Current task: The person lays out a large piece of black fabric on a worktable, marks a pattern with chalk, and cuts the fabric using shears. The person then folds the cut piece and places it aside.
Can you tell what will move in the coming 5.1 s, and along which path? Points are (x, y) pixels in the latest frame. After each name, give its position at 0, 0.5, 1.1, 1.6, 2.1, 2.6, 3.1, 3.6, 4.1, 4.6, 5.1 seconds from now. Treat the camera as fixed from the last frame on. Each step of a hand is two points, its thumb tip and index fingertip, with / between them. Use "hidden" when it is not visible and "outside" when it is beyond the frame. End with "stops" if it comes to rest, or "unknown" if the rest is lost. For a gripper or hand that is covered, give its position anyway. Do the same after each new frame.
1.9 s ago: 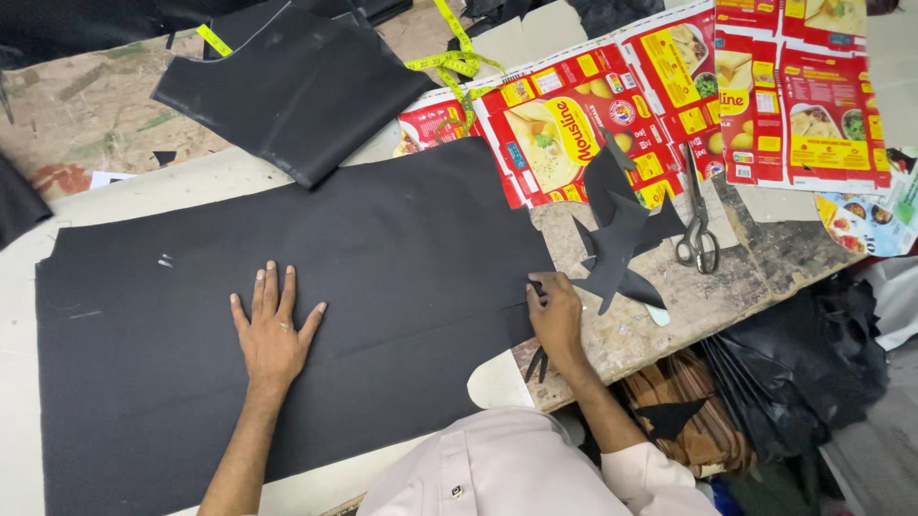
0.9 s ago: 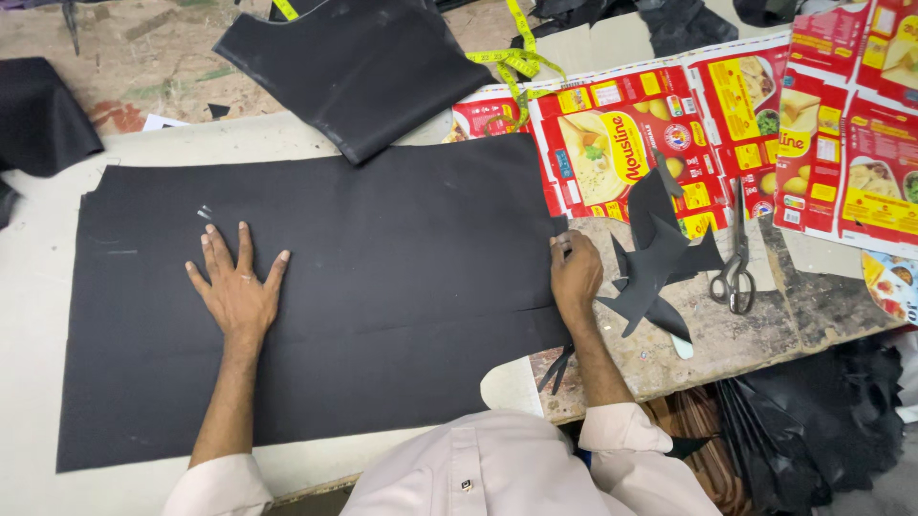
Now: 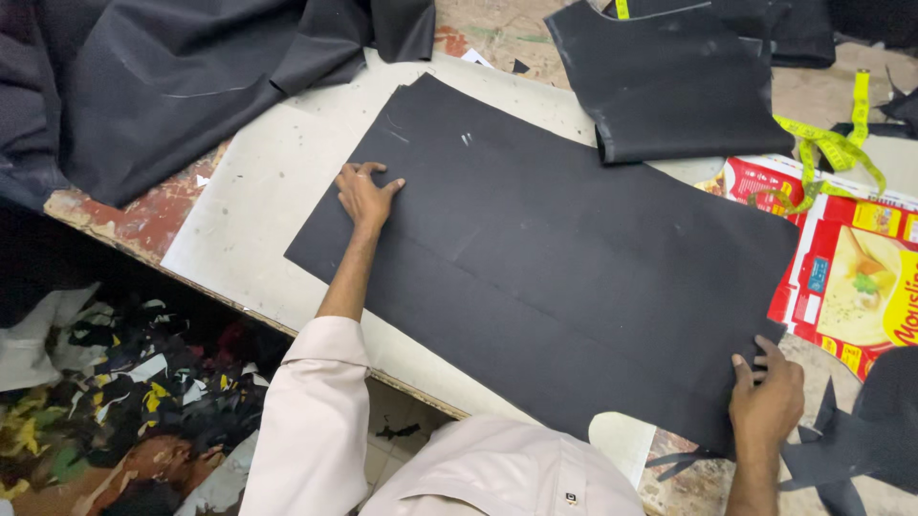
black fabric pattern panel: (581, 244) (584, 238) (584, 233) (582, 233) (583, 233) (574, 237) (531, 224) (532, 216) (557, 234) stops
left hand: (406, 180)/(382, 165) (415, 166)/(401, 160) (412, 162)/(401, 153) (410, 163)/(398, 154) (416, 168)/(395, 149) (459, 214)/(445, 179) (430, 213)/(400, 169) (427, 208)/(394, 165) (379, 184)/(365, 189) stops
right hand: (735, 361)/(757, 344) (732, 356)/(748, 341) (735, 355)/(748, 341) (737, 350)/(748, 339) (735, 355)/(746, 342) (725, 373)/(743, 350) (712, 388)/(726, 369) (713, 396)/(722, 384) (718, 386)/(726, 376) stops

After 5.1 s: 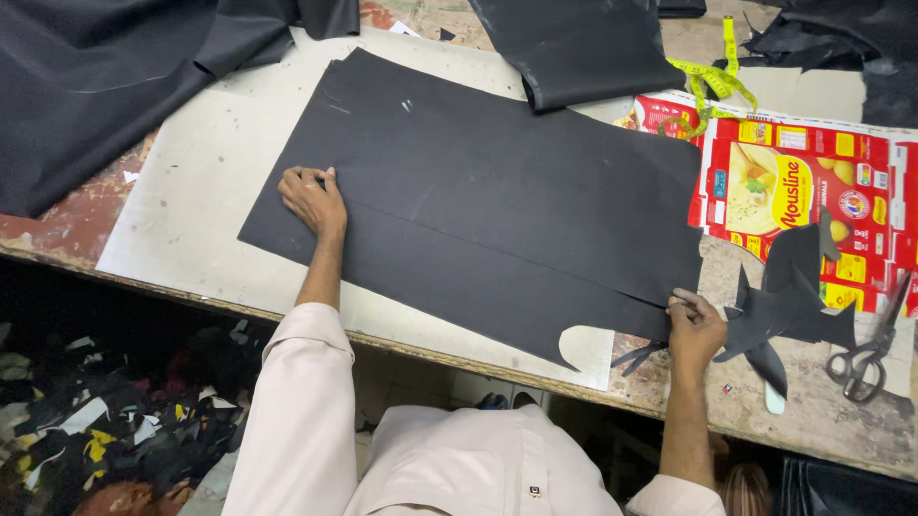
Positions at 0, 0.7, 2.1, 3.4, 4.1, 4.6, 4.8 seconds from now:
black fabric pattern panel: (514, 186) (512, 186) (489, 173) stops
pale tailor's chalk: (775, 398) (775, 398) (777, 402) (315, 184) (529, 256) (712, 318) (696, 309)
left hand: (334, 161)/(325, 168) (334, 161)/(319, 148) (316, 173)/(329, 160) (329, 183)/(333, 159) (323, 176)/(331, 146) (316, 161)/(316, 134) (518, 221)/(525, 204)
right hand: (673, 296)/(678, 286) (672, 296)/(677, 284) (762, 404)/(792, 405) (330, 195)/(329, 181) (548, 276)/(539, 259) (712, 341)/(719, 319) (683, 324)/(704, 308)

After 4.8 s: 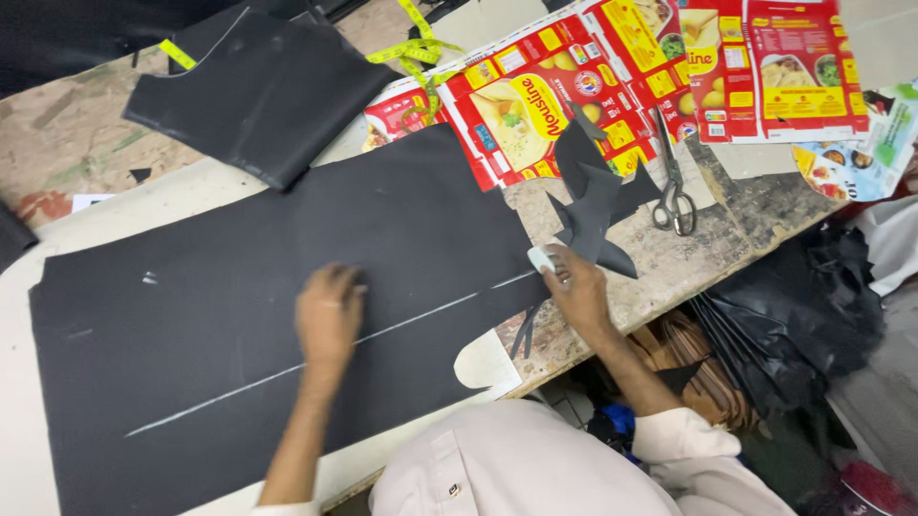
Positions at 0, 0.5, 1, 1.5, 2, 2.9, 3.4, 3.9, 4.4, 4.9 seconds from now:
pale tailor's chalk: (541, 259) (525, 274) (496, 203) (537, 289) (515, 323) (231, 413) (214, 418) (185, 341) (112, 312) (130, 274)
left hand: (356, 292)/(350, 273) (509, 278)/(492, 230) (513, 282)/(493, 227) (513, 279)/(492, 225) (462, 292)/(459, 263) (46, 312)/(56, 294) (76, 266)/(92, 266) (66, 271)/(84, 270) (63, 272)/(83, 264) (64, 271)/(51, 230)
right hand: (545, 268)/(549, 245) (523, 280)/(524, 258) (492, 206)/(493, 186) (533, 296)/(537, 275) (511, 341)/(518, 321) (191, 430)/(195, 400) (170, 430)/(175, 401) (142, 349)/(139, 323) (73, 322)/(46, 301) (82, 279)/(92, 260)

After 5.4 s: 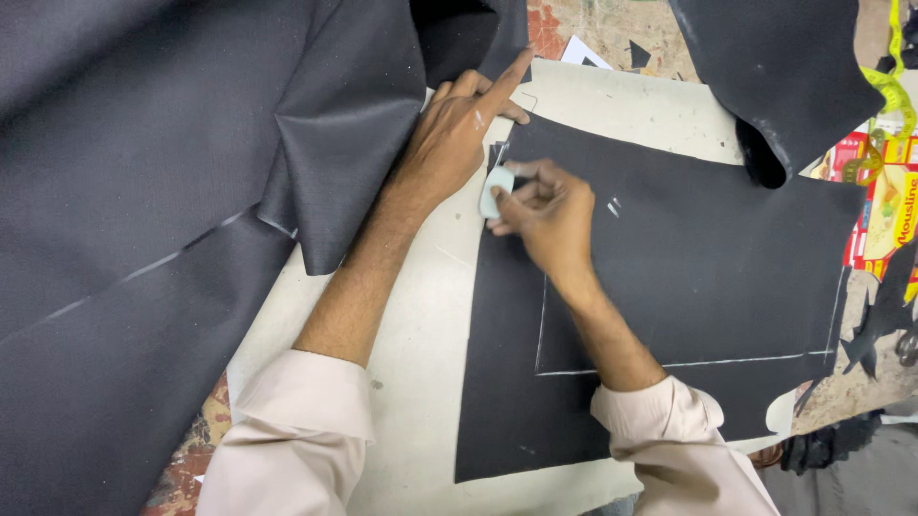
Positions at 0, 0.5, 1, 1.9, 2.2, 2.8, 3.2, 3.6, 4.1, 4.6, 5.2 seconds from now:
large black fabric piece with curved notch: (567, 409) (567, 409) (567, 409) (661, 390) (675, 392) (672, 391) (689, 400) (692, 400) (705, 398) (736, 416) (751, 439)
pale tailor's chalk: (496, 192) (484, 432) (491, 441) stops
left hand: (473, 117)/(527, 56) (475, 107)/(517, 49) (464, 80)/(441, 13) (426, 266)/(396, 267) (421, 248)/(391, 250) (406, 233)/(381, 234) (401, 242)/(379, 244) (409, 263)/(393, 270) (412, 258)/(403, 260) (457, 252)/(439, 261) (461, 254)/(449, 260)
right hand: (496, 189)/(503, 169) (481, 431)/(486, 398) (695, 408)/(711, 391) (789, 332)/(807, 325) (805, 341)/(818, 335) (802, 339)/(815, 334) (818, 340)/(827, 341) (802, 336)/(814, 334) (798, 332)/(807, 331) (780, 317)/(794, 320) (797, 315)/(815, 317)

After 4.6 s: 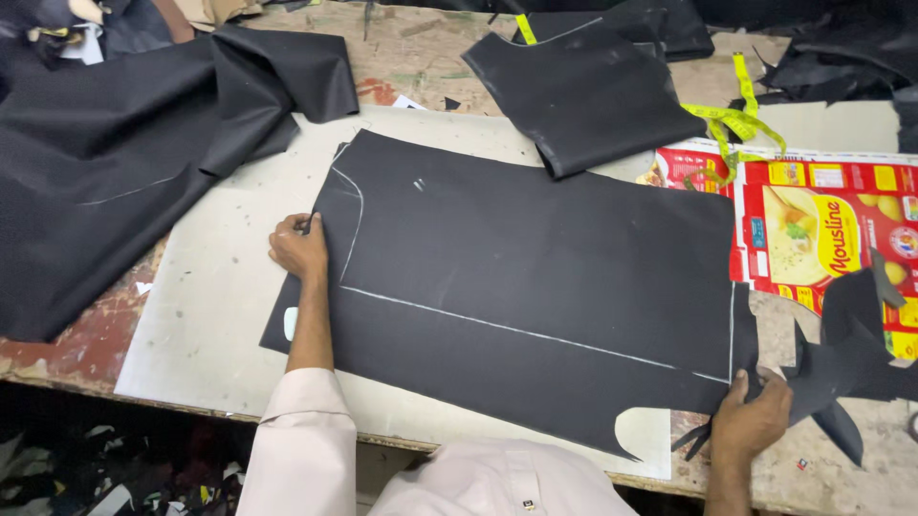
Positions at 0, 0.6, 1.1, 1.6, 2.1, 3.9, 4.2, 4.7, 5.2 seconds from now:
black fabric pattern panel: (538, 251) (541, 246) (544, 248) (548, 249) (547, 247) (736, 77) (652, 90) stops
large black fabric piece with curved notch: (495, 351) (495, 347) (486, 348) (486, 345) (481, 345) (462, 297) stops
pale tailor's chalk: (291, 324) (291, 324) (291, 324) (291, 324) (291, 324) (291, 324) (291, 324) (310, 322) (328, 328)
left hand: (318, 206)/(307, 211) (318, 206)/(311, 209) (325, 210)/(320, 214) (333, 213)/(322, 214) (330, 241)/(304, 206) (500, 20)/(506, 2) (379, 165)/(391, 152) (351, 168)/(336, 108) (348, 169)/(340, 108)
right hand: (740, 376)/(756, 379) (747, 367)/(768, 369) (753, 366)/(772, 366) (750, 363)/(766, 367) (745, 363)/(772, 358) (772, 161)/(768, 125) (416, 338)/(397, 316) (311, 366)/(295, 351) (356, 327)/(337, 320)

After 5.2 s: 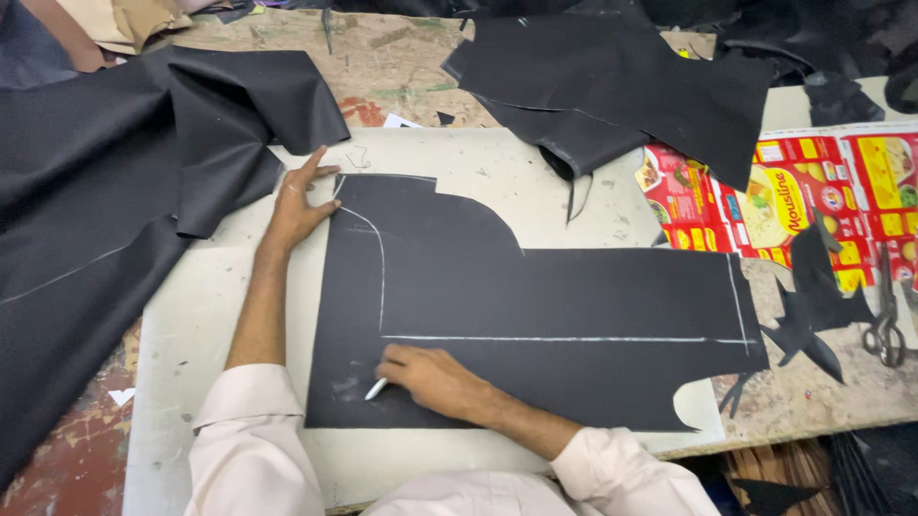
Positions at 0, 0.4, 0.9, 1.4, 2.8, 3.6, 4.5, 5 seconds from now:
pale tailor's chalk: (377, 387) (395, 194) (347, 181) (409, 204) (531, 248) (583, 255) (674, 269) (617, 254)
left hand: (343, 204)/(326, 138) (346, 190)/(306, 133) (341, 199)/(294, 135) (339, 198)/(294, 136) (326, 197)/(299, 133) (497, 264)/(472, 217) (491, 254)/(476, 210) (503, 249)/(490, 207)
right hand: (403, 377)/(380, 375) (404, 201)/(404, 186) (359, 191)/(353, 171) (424, 217)/(417, 193) (544, 260)/(544, 241) (601, 267)/(597, 249) (694, 282)/(690, 265) (635, 266)/(636, 251)

